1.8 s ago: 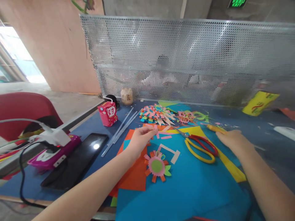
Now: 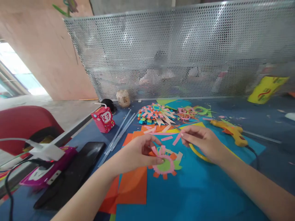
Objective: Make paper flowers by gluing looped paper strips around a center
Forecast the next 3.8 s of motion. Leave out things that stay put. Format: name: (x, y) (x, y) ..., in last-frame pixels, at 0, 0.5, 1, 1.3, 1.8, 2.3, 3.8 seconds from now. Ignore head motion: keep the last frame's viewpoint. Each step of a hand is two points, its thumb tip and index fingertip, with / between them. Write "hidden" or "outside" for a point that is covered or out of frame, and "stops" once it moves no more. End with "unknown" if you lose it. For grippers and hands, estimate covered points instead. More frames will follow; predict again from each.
paper flower with green center: (164, 164) (170, 152) (172, 150) (172, 151) (170, 151) stops
pink paper strip: (177, 139) (182, 136) (191, 142) (195, 146) (193, 153) (189, 150) (181, 142)
left hand: (165, 162)/(161, 149) (167, 149)/(160, 146) (160, 157)/(168, 155) (162, 161)/(168, 157) (161, 161)/(169, 159) (165, 152)/(166, 151) (167, 149)/(161, 147)
right hand: (181, 134)/(182, 139) (189, 131)/(188, 133) (196, 142)/(195, 142) (196, 146)/(191, 147) (192, 151)/(187, 152) (187, 150)/(181, 145) (181, 141)/(181, 141)

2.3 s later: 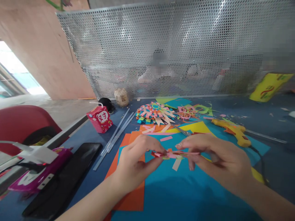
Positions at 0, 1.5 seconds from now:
pink paper strip: (189, 153) (181, 144)
left hand: (164, 156)/(164, 155) (166, 151)/(159, 149)
right hand: (187, 153)/(181, 149) (181, 143)/(181, 143)

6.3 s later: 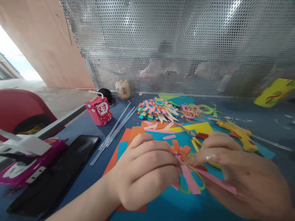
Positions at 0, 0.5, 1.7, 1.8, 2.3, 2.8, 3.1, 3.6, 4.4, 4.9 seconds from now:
yellow hot glue gun: (238, 132) (238, 132) (238, 132) (238, 132) (238, 132) (238, 132) (238, 132) (238, 132) (238, 132) (251, 129)
paper flower with green center: (184, 165) (184, 163) (171, 163) (173, 164) (170, 164) stops
pink paper strip: (217, 180) (217, 179) (185, 152) hidden hidden hidden hidden hidden hidden hidden
left hand: (168, 175)/(181, 176) (172, 174)/(180, 171) (171, 156)/(167, 151) (171, 158)/(169, 143) (177, 160)/(183, 149) (167, 146)/(168, 139) (162, 142)/(168, 125) (165, 146)/(174, 139) (191, 203)/(197, 161) (175, 162)/(169, 138)

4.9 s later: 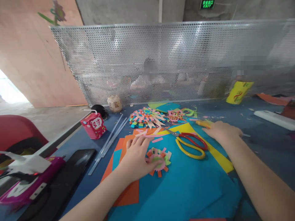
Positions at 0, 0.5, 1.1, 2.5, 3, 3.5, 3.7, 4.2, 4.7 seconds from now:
yellow hot glue gun: (206, 125) (208, 118) (198, 108) (192, 116) (191, 115) (190, 117) (188, 118) (189, 117) (193, 115)
paper flower with green center: (159, 161) (158, 163) (161, 171) (151, 142) stops
left hand: (160, 159)/(156, 140) (159, 166)/(150, 148) (159, 167)/(159, 161) (142, 153)/(149, 151) (143, 153)/(149, 150) (144, 155)/(151, 153) (145, 155)/(151, 153) (144, 155)/(151, 153) (144, 152)/(148, 150)
right hand: (202, 127)/(210, 127) (202, 118)/(207, 122) (195, 114)/(199, 116) (191, 125)/(195, 118) (192, 124)/(196, 119) (190, 126)/(194, 116) (190, 126)/(193, 119) (191, 125)/(194, 118) (193, 122)/(196, 115)

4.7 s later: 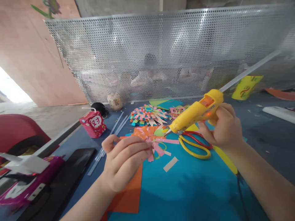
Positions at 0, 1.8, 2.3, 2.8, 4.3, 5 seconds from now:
yellow hot glue gun: (198, 112) hidden hidden (194, 124) stops
paper flower with green center: (153, 141) (148, 133) (149, 137) (153, 135) (155, 147) (157, 146)
left hand: (144, 152)/(149, 151) (141, 131)/(136, 128) (145, 135)/(138, 131) (146, 140)/(142, 137) (150, 156)/(153, 153) (149, 154)/(154, 150)

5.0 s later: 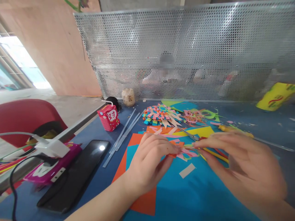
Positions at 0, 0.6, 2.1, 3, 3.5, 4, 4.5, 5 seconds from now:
left hand: (172, 156)/(182, 154) (176, 144)/(165, 133) (172, 151)/(178, 148) (173, 158)/(182, 161) (175, 160)/(186, 162) (174, 161)/(186, 162) (172, 160)/(185, 160) (175, 158)/(185, 160)
right hand: (198, 147)/(194, 147) (201, 139)/(195, 133) (199, 139)/(196, 130) (201, 149)/(204, 144) (198, 152)/(194, 148) (200, 154)/(198, 149) (202, 155)/(198, 151) (205, 155)/(200, 152)

